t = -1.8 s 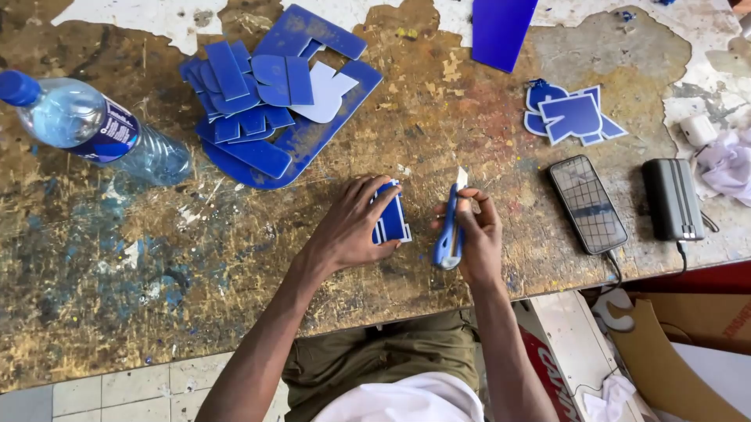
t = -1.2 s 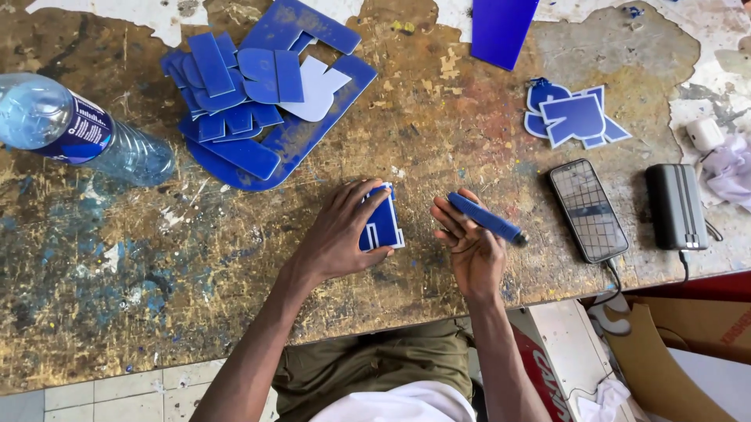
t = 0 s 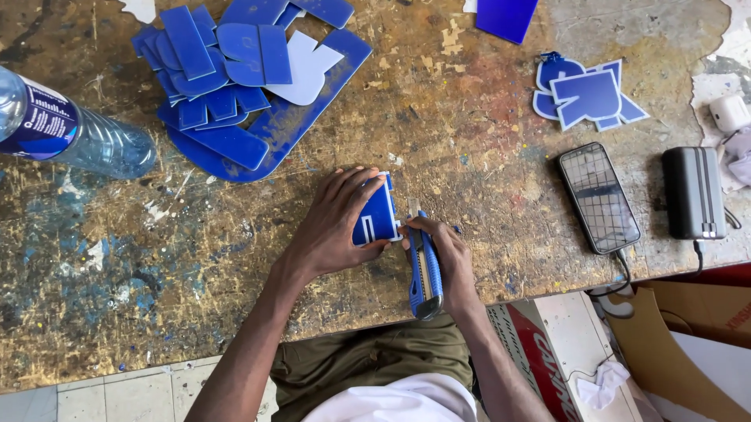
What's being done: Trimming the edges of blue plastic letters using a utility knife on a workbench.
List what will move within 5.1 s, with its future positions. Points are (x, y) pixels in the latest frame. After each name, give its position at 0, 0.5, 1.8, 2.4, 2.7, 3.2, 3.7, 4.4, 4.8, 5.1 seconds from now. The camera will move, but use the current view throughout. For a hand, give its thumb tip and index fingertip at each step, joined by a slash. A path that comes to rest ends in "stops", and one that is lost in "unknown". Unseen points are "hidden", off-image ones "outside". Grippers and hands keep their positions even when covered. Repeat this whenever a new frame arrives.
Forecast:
blue utility knife: (425, 270) (424, 268) (426, 265) (448, 250) (433, 215) (422, 218) (419, 221) (421, 238) (422, 236) (433, 236)
right hand: (407, 246)/(410, 223) (407, 243)/(409, 220) (405, 246)/(405, 218) (413, 228)/(416, 208) (405, 200)/(415, 181) (399, 201)/(401, 181) (397, 204)/(399, 186) (399, 218)/(400, 203) (402, 219)/(404, 204) (402, 223)/(406, 208)

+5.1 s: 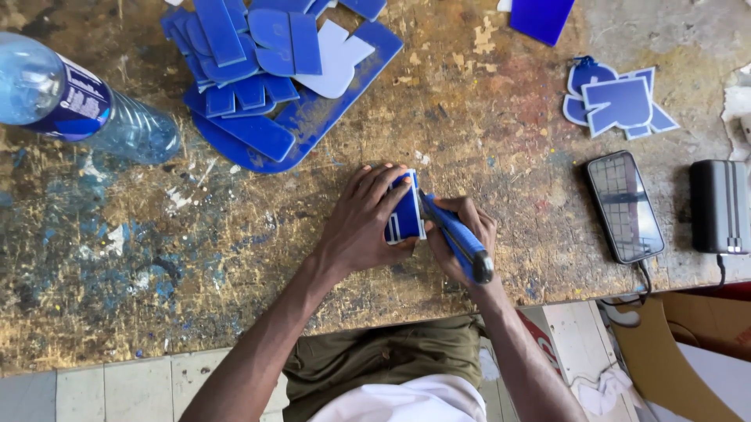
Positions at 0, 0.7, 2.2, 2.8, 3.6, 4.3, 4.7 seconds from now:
blue utility knife: (459, 238) (435, 267) (443, 258) (441, 257) (439, 257) (435, 259) (433, 261)
blue plastic letter H: (401, 210) (372, 222) (381, 236) stops
left hand: (414, 242)/(410, 183) (393, 254)/(378, 201) (398, 266)/(389, 221) stops
right hand: (427, 223)/(432, 209) (408, 255)/(408, 230) (411, 238)/(418, 218) (414, 237)/(419, 219) (415, 239)/(417, 221) stops

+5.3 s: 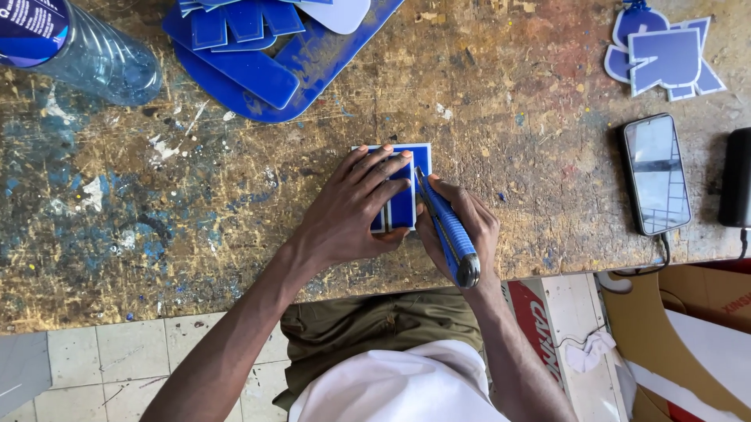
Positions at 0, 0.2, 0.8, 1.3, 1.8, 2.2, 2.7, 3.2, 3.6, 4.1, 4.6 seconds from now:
blue utility knife: (449, 230) (451, 236) (458, 230) (453, 231) (452, 228) (446, 230) (444, 230) (442, 230) (443, 229) (443, 232) (452, 210)
blue plastic letter H: (393, 196) (393, 195) (390, 195) (385, 199) stops
left hand: (406, 231)/(412, 180) (404, 230)/(412, 180) (399, 234)/(404, 183) (389, 240)/(391, 188) (381, 238)/(391, 190) (384, 239)/(394, 190) (386, 239)/(396, 188) stops
right hand: (426, 208)/(428, 188) (425, 215)/(428, 195) (429, 207)/(441, 183) (427, 208)/(438, 182) (419, 205)/(426, 180) (417, 207)/(424, 184) (416, 207)/(422, 183) (416, 208)/(423, 184) (418, 207)/(423, 184) (417, 211)/(420, 185) (420, 199)/(420, 173)

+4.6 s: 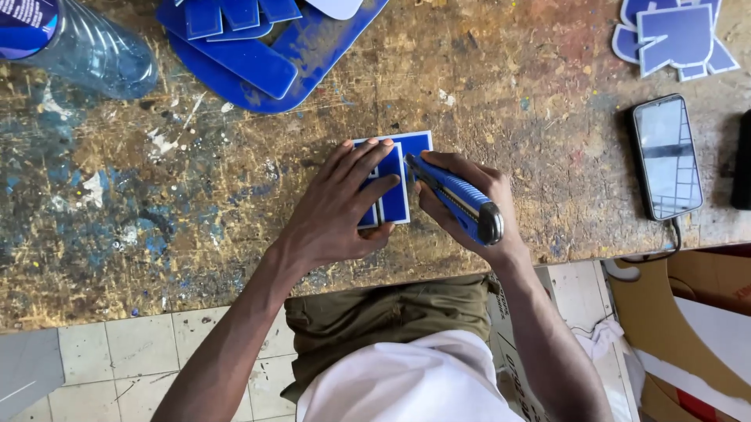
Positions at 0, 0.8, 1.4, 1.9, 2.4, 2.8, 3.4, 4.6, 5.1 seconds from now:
blue utility knife: (456, 198) (453, 235) (500, 226) (504, 220) (450, 205) (453, 197) (452, 200) (441, 210) (436, 214)
blue plastic letter H: (383, 188) (382, 190) (340, 176) (312, 173) (312, 168) (314, 170) (361, 193) (368, 201) (370, 202)
blue plastic letter E: (407, 147) (409, 152) (388, 152) stops
left hand: (392, 224)/(398, 179) (389, 225)/(400, 178) (359, 206)/(358, 153) (325, 209)/(335, 164) (337, 209)/(320, 149) (330, 211)/(322, 139) (367, 240)/(375, 172) (373, 244)/(378, 187) (371, 243)/(378, 186)
right hand: (423, 188)/(422, 161) (416, 225)/(415, 198) (472, 201)/(492, 187) (479, 212)/(493, 175) (418, 195)/(426, 165) (425, 186)/(429, 160) (420, 188)/(425, 164) (412, 193)/(415, 174) (408, 197)/(410, 178)

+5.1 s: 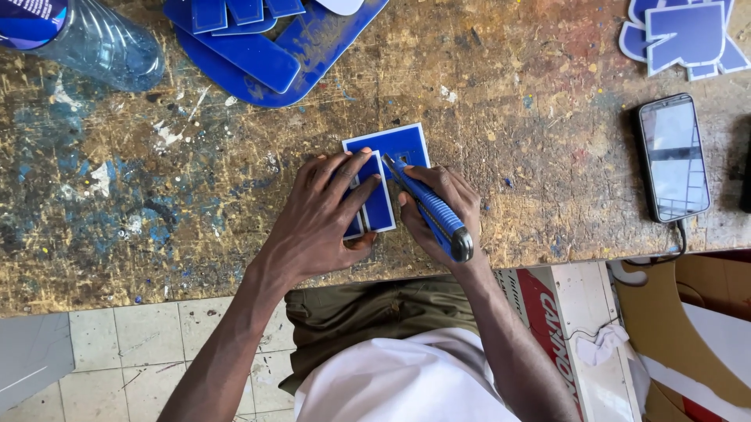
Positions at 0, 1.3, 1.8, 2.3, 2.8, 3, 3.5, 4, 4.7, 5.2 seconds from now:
blue utility knife: (432, 210) (428, 214) (428, 214) (421, 217) (415, 218) (422, 241) (494, 220) (485, 180) (505, 156) (481, 192)
blue plastic letter H: (367, 197) (366, 198) (367, 198) (368, 196) (369, 198) (368, 197) (359, 191) (290, 175) (283, 172) (283, 172)
left hand: (368, 238)/(376, 182) (367, 239)/(377, 181) (368, 238)/(377, 181) (369, 236)/(377, 180) (368, 237)/(375, 179) (367, 237)/(374, 179) (364, 231)/(373, 167) (310, 211)/(305, 164) (483, 255)/(470, 191) (409, 181)/(420, 176)
right hand: (404, 192)/(406, 173) (403, 195)/(399, 177) (402, 194)/(400, 175) (395, 197)/(394, 178) (393, 198)/(389, 178) (396, 220)/(391, 203) (473, 200)/(490, 189) (448, 242)/(499, 151) (478, 188)/(540, 161) (472, 205)/(459, 184)

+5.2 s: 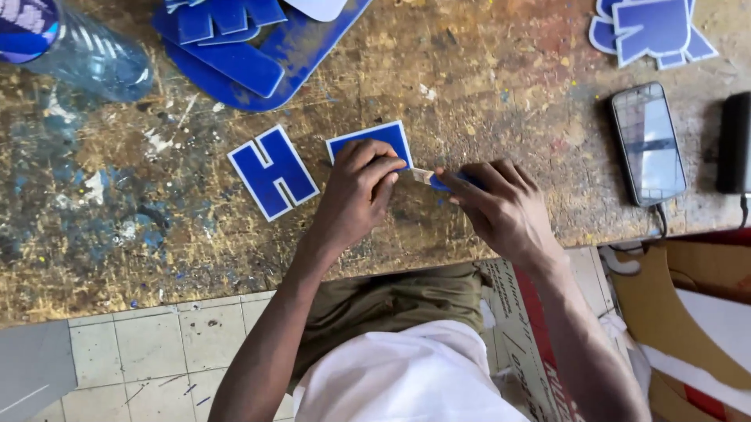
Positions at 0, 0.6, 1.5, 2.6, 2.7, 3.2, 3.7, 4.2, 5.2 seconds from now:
blue utility knife: (462, 182) (463, 174) (466, 174) (466, 165) (467, 164) (461, 165) (452, 173) (453, 162) (451, 151)
left hand: (393, 175)/(404, 169) (387, 173)/(403, 172) (385, 174)/(405, 173) (393, 167)/(410, 165) (396, 166)/(410, 167) (396, 161)/(402, 170) (382, 155)/(390, 157) (376, 160)/(384, 159) (376, 174)/(379, 176)
right hand: (454, 195)/(441, 175) (453, 188)/(438, 171) (453, 188)/(436, 172) (473, 178)/(465, 155) (471, 178)/(468, 154) (465, 177)/(462, 154) (451, 186)/(440, 165) (451, 173)/(423, 165) (451, 167)/(418, 165)

